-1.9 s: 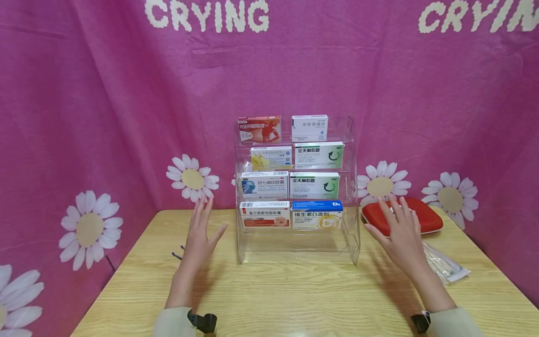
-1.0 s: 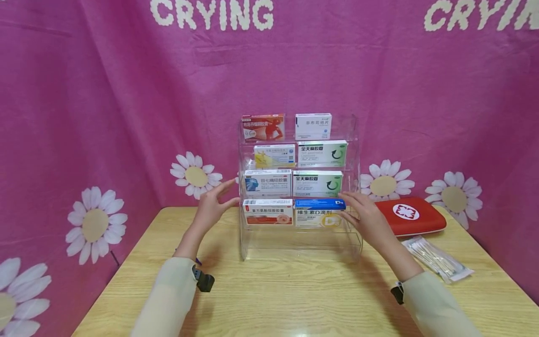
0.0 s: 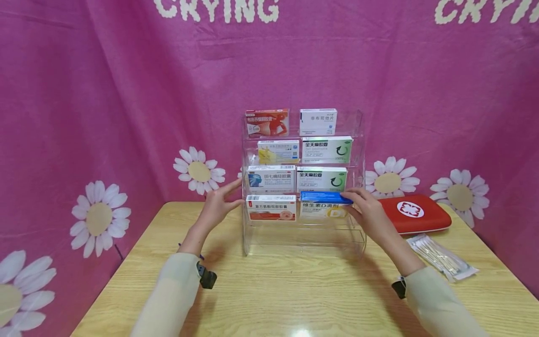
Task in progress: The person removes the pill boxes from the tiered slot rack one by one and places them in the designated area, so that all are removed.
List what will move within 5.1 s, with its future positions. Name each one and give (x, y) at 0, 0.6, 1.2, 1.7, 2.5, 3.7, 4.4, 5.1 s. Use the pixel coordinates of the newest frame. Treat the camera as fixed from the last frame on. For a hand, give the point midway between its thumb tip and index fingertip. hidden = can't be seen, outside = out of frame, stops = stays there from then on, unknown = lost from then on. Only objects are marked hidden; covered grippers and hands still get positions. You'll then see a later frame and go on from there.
blue and orange vitamin D box: (325, 205) (326, 194) (295, 220) (270, 245) (251, 272) (242, 278) stops
right hand: (343, 200) (345, 194) (315, 218) (289, 239) (269, 258) (263, 263) (270, 246) (291, 205)

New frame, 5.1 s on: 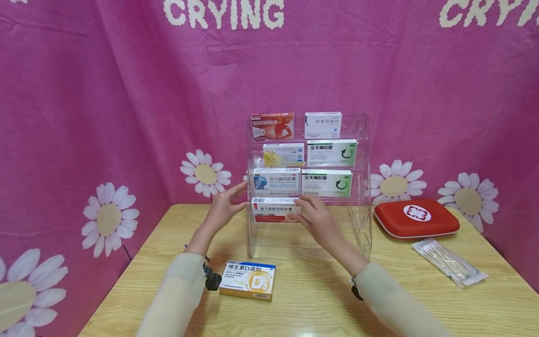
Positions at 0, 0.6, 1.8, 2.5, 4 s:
red and white pill box: (277, 211) (277, 211) (294, 204) (305, 244) (300, 280)
right hand: (296, 207) (297, 205) (320, 204) (329, 236) (319, 263)

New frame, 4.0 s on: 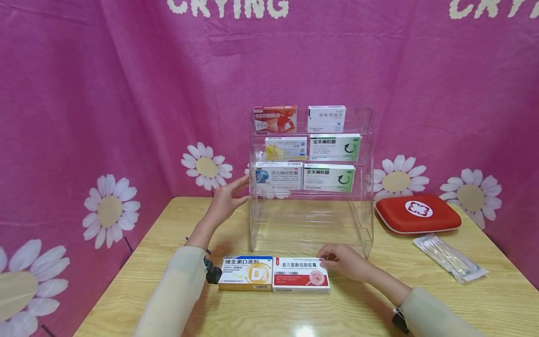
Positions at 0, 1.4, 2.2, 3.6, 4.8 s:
green and white pill box: (328, 178) (328, 178) (331, 171) (248, 277) (239, 308)
right hand: (320, 258) (346, 172) (351, 169) (271, 265) (263, 295)

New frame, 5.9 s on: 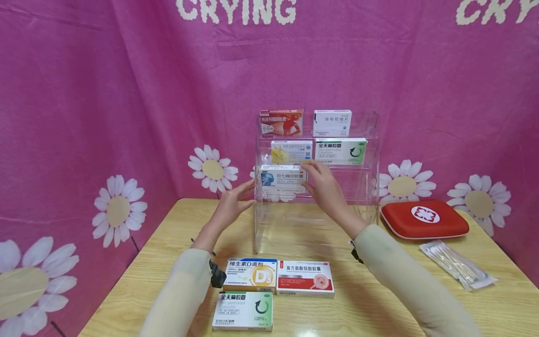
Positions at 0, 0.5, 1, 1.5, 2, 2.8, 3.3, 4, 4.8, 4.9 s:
white pill box with blue head picture: (284, 178) (285, 180) (301, 173) (306, 196) (304, 264) (305, 314) stops
right hand: (303, 175) (304, 175) (320, 171) (330, 198) (329, 255) (328, 294) (325, 296) (329, 278) (355, 160) (357, 154)

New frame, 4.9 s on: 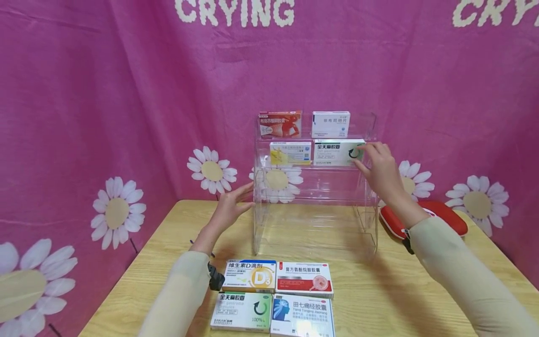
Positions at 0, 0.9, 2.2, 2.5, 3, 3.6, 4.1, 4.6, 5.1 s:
green and white pill box: (339, 153) (338, 152) (345, 140) (346, 168) (351, 222) (363, 264) (362, 281) (360, 284) (360, 285)
right hand: (356, 155) (353, 148) (364, 137) (365, 165) (371, 215) (380, 252) (375, 267) (371, 272) (373, 258)

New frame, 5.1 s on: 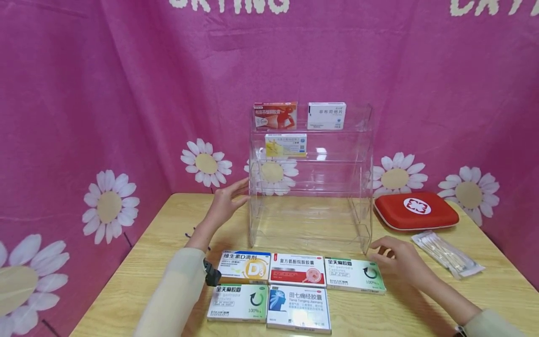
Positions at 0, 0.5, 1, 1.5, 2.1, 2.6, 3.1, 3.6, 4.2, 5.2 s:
yellow and white pill box: (286, 145) (286, 145) (286, 145) (286, 145) (285, 146) (290, 143) (312, 137) (351, 166) (389, 218) (412, 269)
right hand: (368, 249) (349, 208) (326, 165) (308, 141) (303, 143) (309, 139) (332, 137) (371, 166) (411, 215) (427, 256)

